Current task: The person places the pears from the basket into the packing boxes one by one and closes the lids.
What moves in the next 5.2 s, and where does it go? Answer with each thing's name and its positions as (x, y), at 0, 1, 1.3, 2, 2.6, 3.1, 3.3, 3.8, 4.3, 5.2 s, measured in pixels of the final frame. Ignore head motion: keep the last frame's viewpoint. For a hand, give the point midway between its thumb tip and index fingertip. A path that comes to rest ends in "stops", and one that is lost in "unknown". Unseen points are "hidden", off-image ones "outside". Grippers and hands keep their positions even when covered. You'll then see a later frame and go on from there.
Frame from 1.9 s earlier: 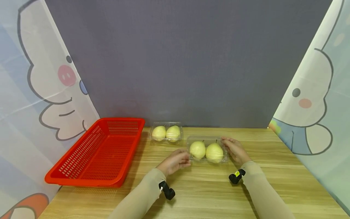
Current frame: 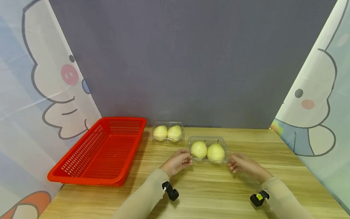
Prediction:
left hand: (191, 157) (191, 157) (191, 157) (192, 158) (191, 158) (191, 158) (191, 158) (191, 157) (190, 153) (199, 152)

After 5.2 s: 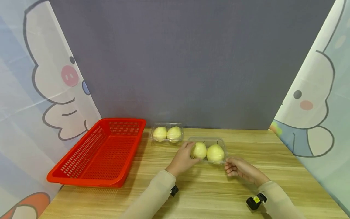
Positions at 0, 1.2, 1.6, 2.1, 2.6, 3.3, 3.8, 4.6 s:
clear plastic box with two pears: (208, 151) (208, 151) (208, 152) (207, 151) (207, 151) (207, 150) (206, 147) (206, 143)
left hand: (198, 153) (198, 154) (199, 154) (199, 154) (199, 155) (199, 154) (198, 149) (198, 145)
right hand: (227, 166) (230, 156) (224, 156) (220, 158) (221, 158) (220, 156) (219, 152) (218, 148)

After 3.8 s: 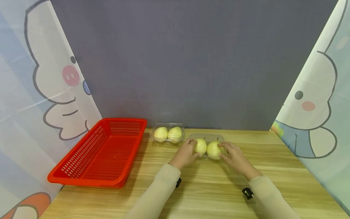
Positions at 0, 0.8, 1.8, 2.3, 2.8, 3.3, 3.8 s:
clear plastic box with two pears: (207, 148) (207, 144) (205, 140) (204, 137) stops
left hand: (199, 150) (199, 146) (198, 140) (197, 138) stops
right hand: (221, 152) (220, 148) (218, 143) (216, 140) stops

